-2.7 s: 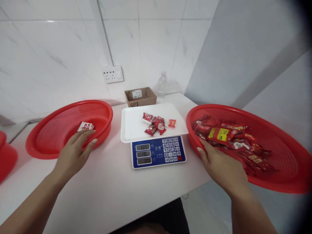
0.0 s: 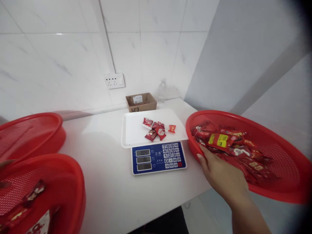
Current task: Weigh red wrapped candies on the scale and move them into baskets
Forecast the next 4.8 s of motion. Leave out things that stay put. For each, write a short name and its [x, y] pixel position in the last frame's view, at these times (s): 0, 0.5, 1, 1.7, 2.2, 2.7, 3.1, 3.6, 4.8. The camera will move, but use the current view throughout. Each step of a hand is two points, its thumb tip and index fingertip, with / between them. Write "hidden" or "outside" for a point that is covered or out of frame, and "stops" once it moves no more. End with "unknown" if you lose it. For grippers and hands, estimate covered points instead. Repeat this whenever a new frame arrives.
red plastic basket: [30, 135] hidden hidden [52, 148] stops
handful of red wrapped candies: [156, 127] [156, 127] [156, 127] [157, 125] [155, 119] [126, 129] [94, 139] stops
right hand: [201, 154]/[199, 146] [199, 154]/[199, 145] [199, 153]/[199, 146] [201, 154]/[198, 145] [201, 154]/[198, 145] [200, 154]/[198, 146] [200, 155]/[198, 146] [201, 154]/[199, 146] [203, 147]/[195, 142]

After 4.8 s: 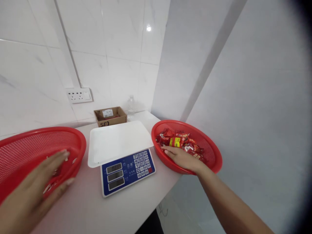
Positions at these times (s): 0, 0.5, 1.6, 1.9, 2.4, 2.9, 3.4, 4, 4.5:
red candy with gold print: hidden hidden [144, 128] [125, 147] stops
red candy with white emblem: hidden hidden [144, 122] [134, 134] [130, 137] stops
red candy with black lettering: hidden hidden hidden hidden hidden hidden [162, 126] [140, 145] [140, 145]
red patterned candy: hidden hidden hidden hidden hidden hidden hidden [143, 132] [131, 137]

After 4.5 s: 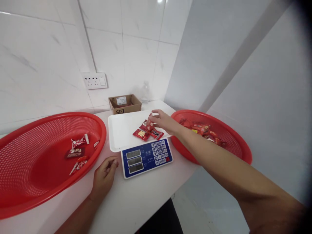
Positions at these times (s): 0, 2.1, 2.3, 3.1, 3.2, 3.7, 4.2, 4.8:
red patterned candy: [149, 125] [137, 124] stops
right hand: [149, 117]/[150, 112] [180, 139]/[178, 136] [180, 139]/[178, 138] [177, 140]/[176, 141] [180, 143]/[176, 143] [180, 140]/[172, 140] [180, 144]/[177, 145] [179, 122]/[179, 120]

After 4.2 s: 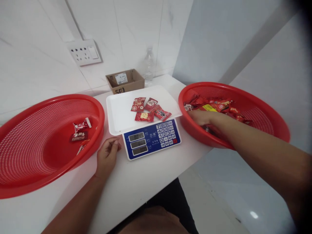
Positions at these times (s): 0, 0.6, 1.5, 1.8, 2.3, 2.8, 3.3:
small red candy: hidden [193, 94] [146, 110] stops
right hand: [189, 124]/[186, 125] [191, 98]/[190, 95] [162, 102]/[158, 96] [192, 122]/[190, 114] [195, 126]/[193, 119] stops

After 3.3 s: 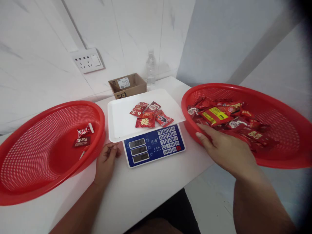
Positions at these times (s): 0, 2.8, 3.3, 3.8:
red plastic basket: [50, 150] hidden outside outside

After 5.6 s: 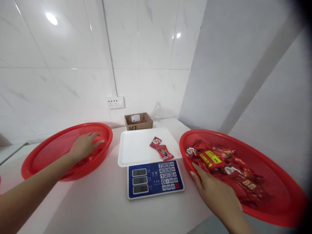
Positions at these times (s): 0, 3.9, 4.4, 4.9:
right hand: [195, 173]/[193, 164] [198, 170]/[188, 167] [196, 166]/[186, 159] [196, 157]/[191, 152]

